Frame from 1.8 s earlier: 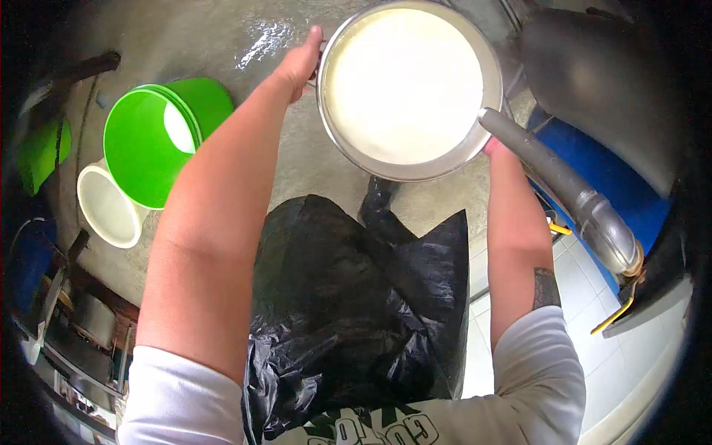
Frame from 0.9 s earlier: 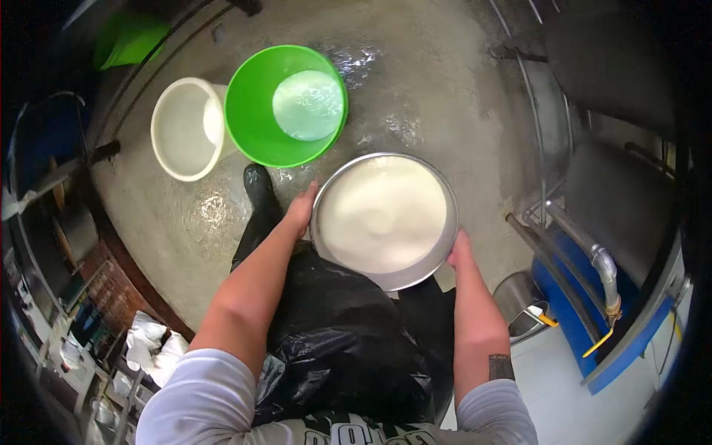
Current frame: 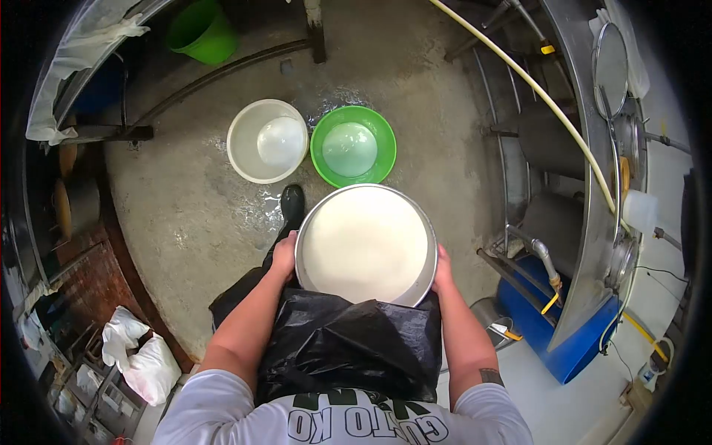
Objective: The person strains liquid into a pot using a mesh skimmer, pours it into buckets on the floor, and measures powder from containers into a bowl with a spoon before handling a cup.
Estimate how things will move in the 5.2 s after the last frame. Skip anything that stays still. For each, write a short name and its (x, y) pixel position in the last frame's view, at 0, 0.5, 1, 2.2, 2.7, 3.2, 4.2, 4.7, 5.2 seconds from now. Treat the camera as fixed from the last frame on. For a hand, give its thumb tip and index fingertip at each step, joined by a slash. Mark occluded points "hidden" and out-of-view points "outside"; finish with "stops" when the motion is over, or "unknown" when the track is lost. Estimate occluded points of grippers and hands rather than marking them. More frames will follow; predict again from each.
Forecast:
large steel pot: (366, 247) (366, 236) (368, 235) (371, 236) (372, 239) (370, 239) (371, 237) (350, 229) (317, 209)
left hand: (292, 227)/(303, 239) (292, 214)/(303, 227) (296, 213)/(303, 228) (298, 218)/(305, 230) (299, 220)/(305, 230) (302, 224)/(304, 231) (303, 227)/(302, 230) (275, 228)/(290, 238) (253, 217)/(266, 224)
right hand: (432, 244)/(425, 240) (431, 233)/(425, 229) (430, 228)/(427, 223) (432, 230)/(425, 231) (434, 231)/(426, 235) (430, 232)/(423, 236) (433, 231)/(425, 235) (413, 211)/(408, 211) (380, 180)/(379, 184)

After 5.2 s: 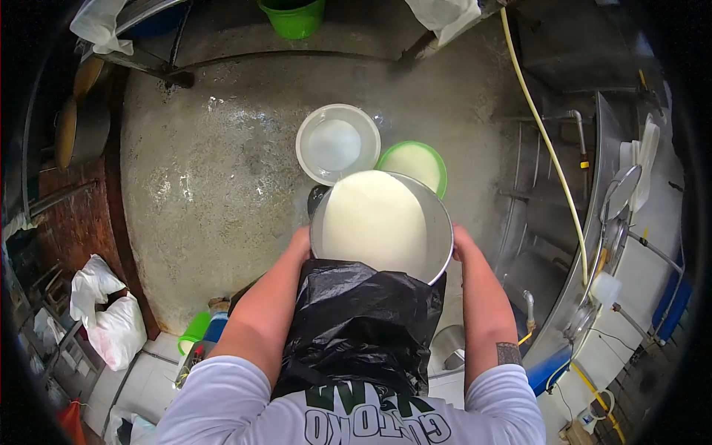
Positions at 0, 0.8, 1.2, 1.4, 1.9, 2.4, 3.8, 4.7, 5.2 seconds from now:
large steel pot: (380, 228) (371, 217) (371, 218) (374, 219) (377, 217) (379, 214) (386, 201) (396, 225) (433, 305)
left hand: (315, 217)/(322, 226) (314, 212)/(320, 218) (315, 214)/(320, 220) (317, 217)/(324, 222) (318, 213)/(326, 219) (319, 212)/(326, 219) (324, 213)/(328, 222) (331, 226)/(337, 228) (403, 257)/(395, 249)
right hand: (439, 220)/(434, 222) (427, 205)/(428, 214) (428, 204)/(430, 212) (432, 209)/(434, 215) (436, 207)/(441, 213) (439, 201)/(445, 205) (456, 189)/(457, 191) (466, 196)/(465, 208) (443, 319)/(438, 314)

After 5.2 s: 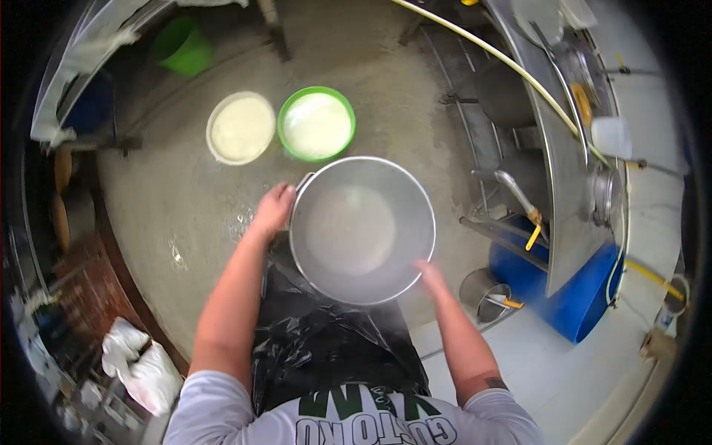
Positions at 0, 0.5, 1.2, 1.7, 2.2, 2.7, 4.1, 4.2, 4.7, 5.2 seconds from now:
large steel pot: (362, 230) (430, 192) (456, 205) stops
long-handled mesh skimmer: (540, 22) (540, 22) (540, 22) (569, 30) (543, 88) (450, 204) (463, 202) stops
yellow valve lever: (533, 237) (533, 237) (533, 237) (533, 237) (533, 237) (538, 235) (543, 241) stops
left hand: (293, 188)/(293, 187) (298, 269)/(294, 263) (329, 255)/(319, 244) (505, 201)/(485, 204) (433, 245)/(410, 237) (362, 275)/(347, 272) (320, 378)/(303, 371) (320, 383)/(304, 378) (324, 383)/(312, 379) (410, 438)/(399, 428)
right hand: (414, 254)/(413, 253) (417, 222)/(414, 223) (568, 205)/(572, 203) (563, 168)/(565, 168) (514, 252)/(537, 249) (531, 236)/(535, 239) (539, 247)/(539, 243) (540, 248)/(540, 244) (536, 248)/(537, 244) (539, 247)/(541, 239)

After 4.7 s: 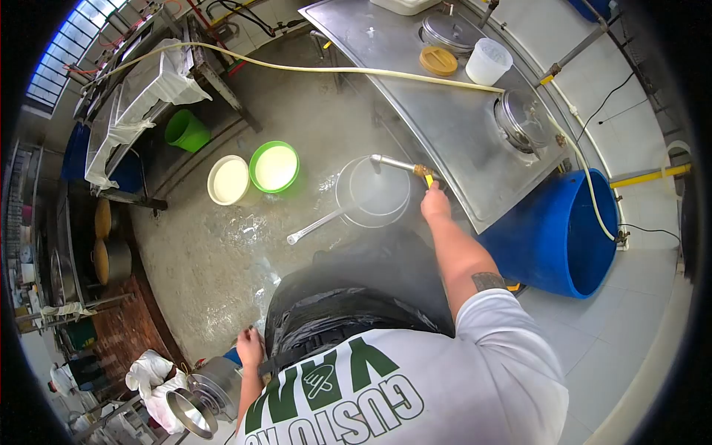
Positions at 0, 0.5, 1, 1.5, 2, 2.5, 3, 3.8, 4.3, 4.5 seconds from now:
left hand: (254, 327)/(250, 328) (246, 309)/(244, 303) (241, 308)/(240, 304) (191, 337)/(193, 333) (159, 336)/(160, 332) (106, 293)/(110, 296) (98, 278)/(102, 280) (52, 271)/(52, 274) (26, 271)/(28, 274) (26, 274)/(29, 276)
right hand: (429, 188)/(434, 186) (434, 187)/(438, 181) (411, 271)/(418, 273) (275, 251)/(284, 249) (174, 294)/(179, 290) (116, 254)/(118, 253) (92, 244)/(95, 241) (59, 234)/(60, 234) (44, 221)/(44, 220) (31, 217)/(31, 216)

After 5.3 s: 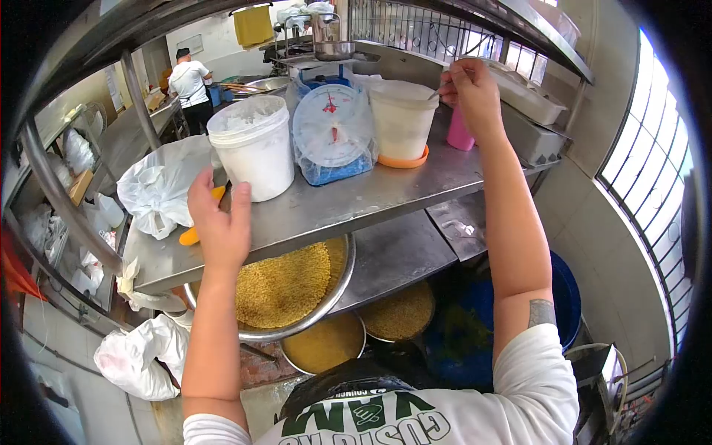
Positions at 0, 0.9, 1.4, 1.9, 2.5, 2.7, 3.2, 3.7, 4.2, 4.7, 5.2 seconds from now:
white plastic tub of powder: (254, 148) (253, 149) (261, 150) (290, 166) stops
metal spoon: (447, 82) (377, 73) (274, 99) hidden hidden hidden hidden hidden hidden hidden hidden
long pale yellow hose: (612, 350) (612, 350) (612, 350) (612, 350) (606, 334) (602, 332) (603, 324) (657, 289) (624, 320) (662, 305) (607, 326)
left hand: (244, 183)/(212, 167) (256, 157)/(218, 127) (257, 151)/(218, 122) (323, 340)/(317, 322) (336, 354)/(331, 343) (343, 353)/(336, 343) (341, 345)/(335, 336) (328, 346)/(322, 338) (334, 340)/(328, 332) (312, 340)/(304, 337) (319, 345)/(312, 338)
right hand: (455, 64)/(451, 64) (440, 66)/(429, 56) (306, 60)/(306, 52) (511, 363)/(510, 363) (552, 358)/(544, 361) (514, 367)/(509, 371) (585, 319)/(583, 321) unknown

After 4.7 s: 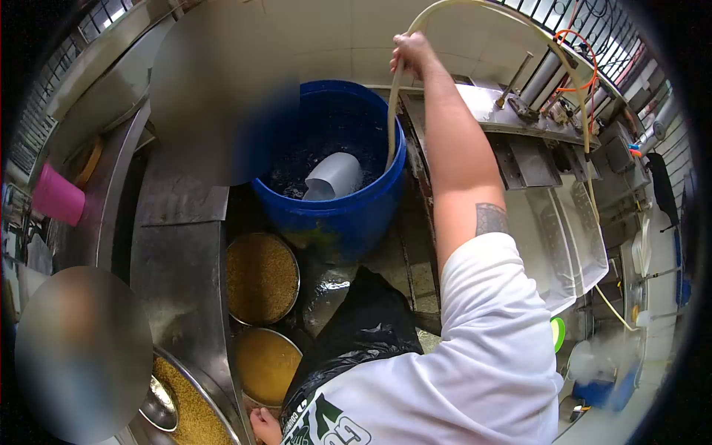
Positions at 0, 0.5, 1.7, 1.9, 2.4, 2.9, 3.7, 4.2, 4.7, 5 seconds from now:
long pale yellow hose: (478, 3) (421, 86) hidden hidden hidden hidden hidden hidden hidden hidden
left hand: (260, 405)/(257, 409) (259, 420)/(253, 420) unknown
right hand: (392, 38)/(395, 43) (335, 150)/(350, 151) unknown

